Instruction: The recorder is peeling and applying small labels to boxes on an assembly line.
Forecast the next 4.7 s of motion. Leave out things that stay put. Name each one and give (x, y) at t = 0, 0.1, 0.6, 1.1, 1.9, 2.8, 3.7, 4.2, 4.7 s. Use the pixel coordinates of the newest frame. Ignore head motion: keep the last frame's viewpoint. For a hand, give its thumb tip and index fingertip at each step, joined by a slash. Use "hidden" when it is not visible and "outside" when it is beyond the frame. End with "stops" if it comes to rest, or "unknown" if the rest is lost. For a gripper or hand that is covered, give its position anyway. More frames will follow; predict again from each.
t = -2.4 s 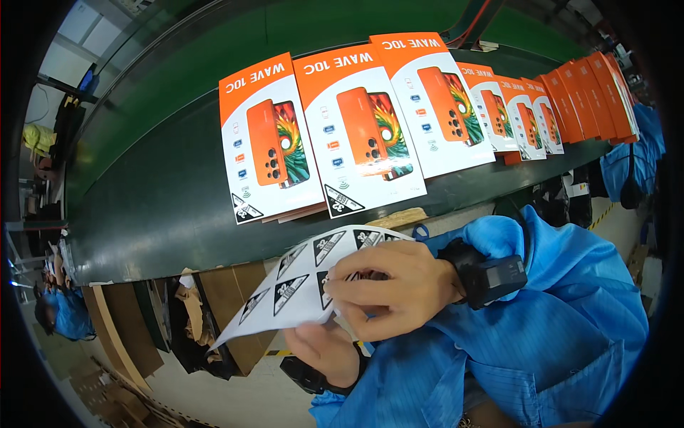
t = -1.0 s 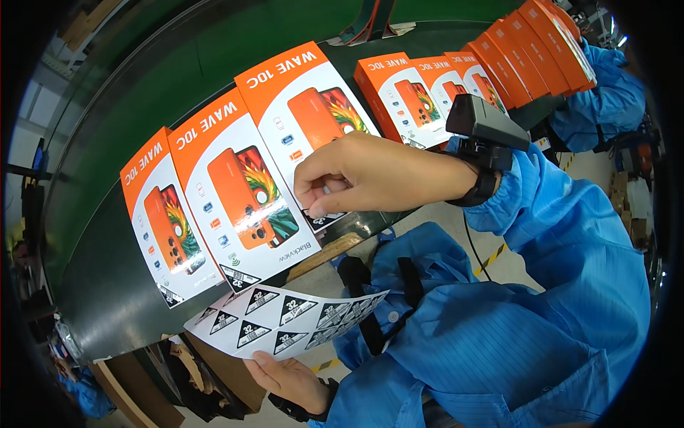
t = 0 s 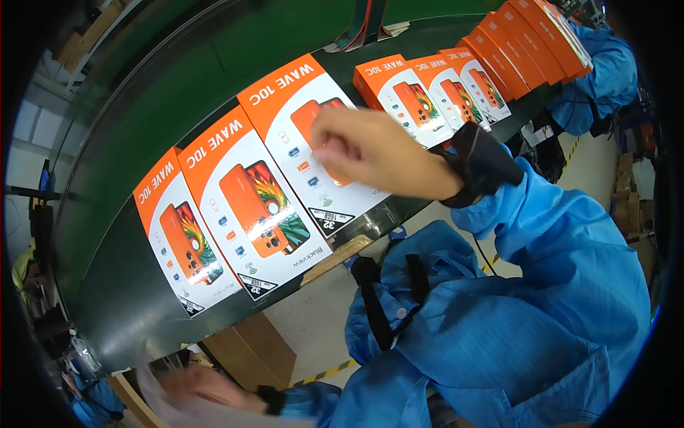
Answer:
white sheet of triangular labels: (198, 412) (182, 372) (181, 290) (408, 115) (338, 315) (259, 380) (258, 351) (259, 346) hidden
orange and white phone box: (184, 235) (184, 235) (180, 227) (381, 55) (402, 98) stops
orange and white phone box: (252, 203) (252, 203) (268, 214) (453, 84) stops
orange and white phone box: (310, 144) (310, 144) (346, 148) (488, 74) stops
left hand: (171, 400)/(166, 379) (151, 346)/(149, 320) (154, 300)/(159, 271) (376, 99)/(368, 94) (279, 361)/(253, 329) (278, 372)/(261, 361) (253, 360)/(243, 352) (255, 354)/(248, 345) unknown
right hand: (317, 171)/(320, 147) (329, 148)/(329, 114) (383, 163)/(377, 109) (498, 79)/(485, 67) (392, 300)/(381, 290) (309, 357)/(285, 350) (200, 305)/(201, 299) (201, 301)/(200, 296) (206, 303)/(202, 295)

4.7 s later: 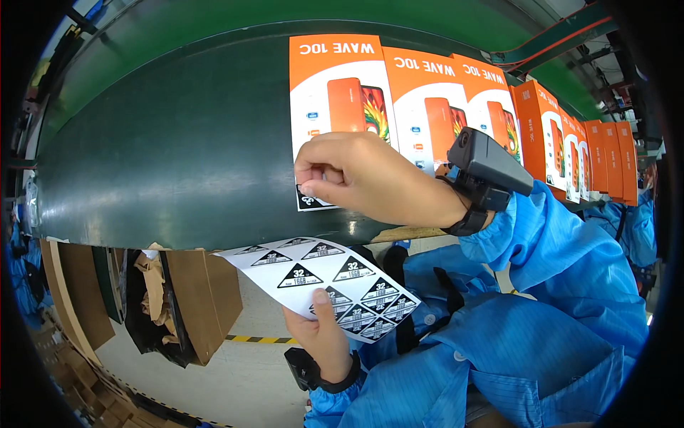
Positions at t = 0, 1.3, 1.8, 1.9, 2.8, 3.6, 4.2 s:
white sheet of triangular labels: hidden (338, 281) (385, 287) (368, 271) (373, 283) (375, 281) (381, 286)
black triangular label: hidden hidden (426, 286) (431, 229) (401, 210) (398, 211) (394, 205)
right hand: (310, 194)/(312, 179) (392, 299)/(386, 287) (419, 291)/(418, 283) (432, 250)/(428, 241) (417, 205)/(418, 196) (414, 204)/(415, 197) (404, 185)/(417, 149)

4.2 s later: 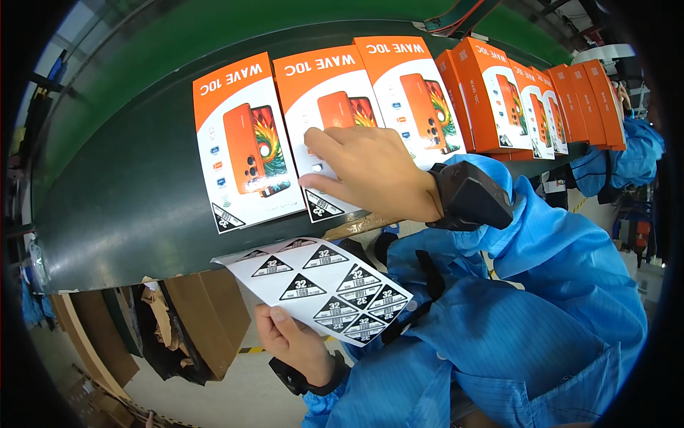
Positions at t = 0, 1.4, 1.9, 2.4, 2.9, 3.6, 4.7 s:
white sheet of triangular labels: (318, 287) (300, 286) (330, 278) (329, 277) (322, 280) (214, 178) (426, 132)
orange and white phone box: (247, 143) (247, 143) (247, 143) (247, 143) (247, 143) (253, 113) (519, 87)
orange and white phone box: (331, 112) (331, 112) (331, 112) (331, 112) (331, 112) (347, 133) (558, 109)
orange and white phone box: (411, 103) (411, 103) (411, 103) (411, 103) (411, 103) (427, 107) (575, 118)
black triangular label: hidden (431, 165) (406, 176) (406, 177) (408, 174) (417, 184) hidden
left hand: (269, 311)/(281, 308) (313, 306)/(301, 289) (326, 292)/(313, 279) (320, 291)/(311, 281) (303, 299)/(287, 283) (209, 192)/(208, 179) (450, 218)/(402, 178)
right hand: (317, 189)/(322, 150) (429, 160)/(427, 157) (408, 173)/(410, 166) (408, 173)/(409, 166) (402, 162)/(413, 138) (450, 140)/(449, 108) (509, 251)/(513, 212)

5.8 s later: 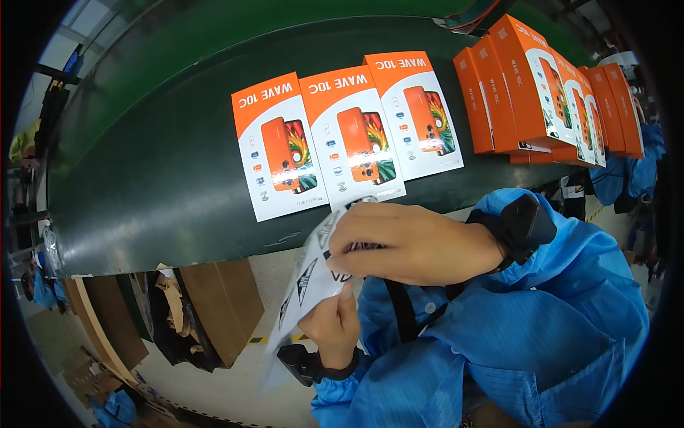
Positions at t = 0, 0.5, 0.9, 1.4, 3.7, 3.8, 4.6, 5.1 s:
white sheet of triangular labels: (312, 276) (291, 252) (268, 250) (271, 271) (279, 277) (285, 271) (289, 267) (290, 274)
black triangular label: hidden hidden (315, 269) (262, 215) stops
black triangular label: hidden hidden hidden hidden hidden hidden (359, 249) (341, 211)
left hand: (341, 283)/(336, 280) (271, 265)/(295, 258) (263, 267)/(293, 263) (261, 285)/(277, 281) (315, 282)/(300, 272) (317, 281)/(302, 271) (308, 280)/(298, 272) (300, 284)/(295, 278)
right hand: (367, 274)/(350, 263) (347, 292)/(335, 287) (314, 282)/(304, 278) (267, 208)/(271, 204) (345, 276)/(329, 263) (344, 271)/(332, 257) (356, 267)/(351, 260) (345, 203)/(343, 197)

